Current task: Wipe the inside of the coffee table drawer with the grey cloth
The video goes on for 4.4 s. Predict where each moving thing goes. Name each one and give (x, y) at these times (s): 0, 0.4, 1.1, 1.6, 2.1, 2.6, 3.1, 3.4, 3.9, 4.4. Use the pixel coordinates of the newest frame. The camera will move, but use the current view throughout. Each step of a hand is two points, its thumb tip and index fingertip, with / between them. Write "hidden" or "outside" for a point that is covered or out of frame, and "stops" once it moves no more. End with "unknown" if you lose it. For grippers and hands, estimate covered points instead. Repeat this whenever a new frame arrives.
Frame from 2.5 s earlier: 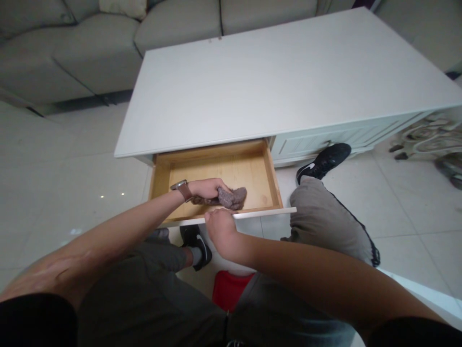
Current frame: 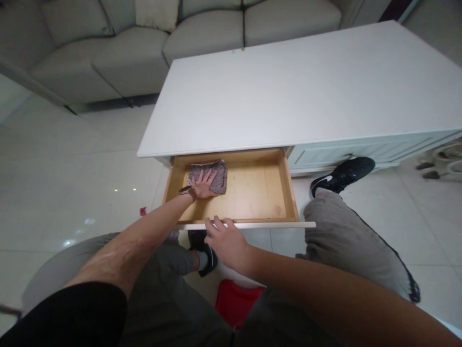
grey cloth: (209, 177) (200, 178) stops
left hand: (221, 195)/(216, 172) (213, 197)/(203, 172) (208, 207)/(206, 172) stops

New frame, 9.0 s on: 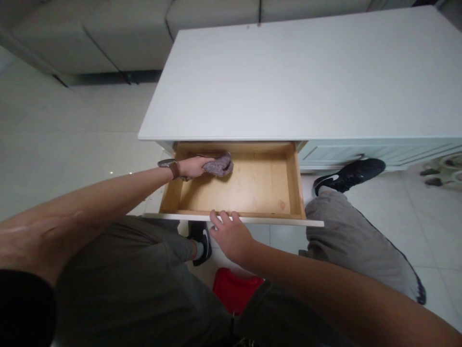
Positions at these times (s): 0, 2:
right hand: (214, 233)/(215, 231) (205, 255)/(205, 250)

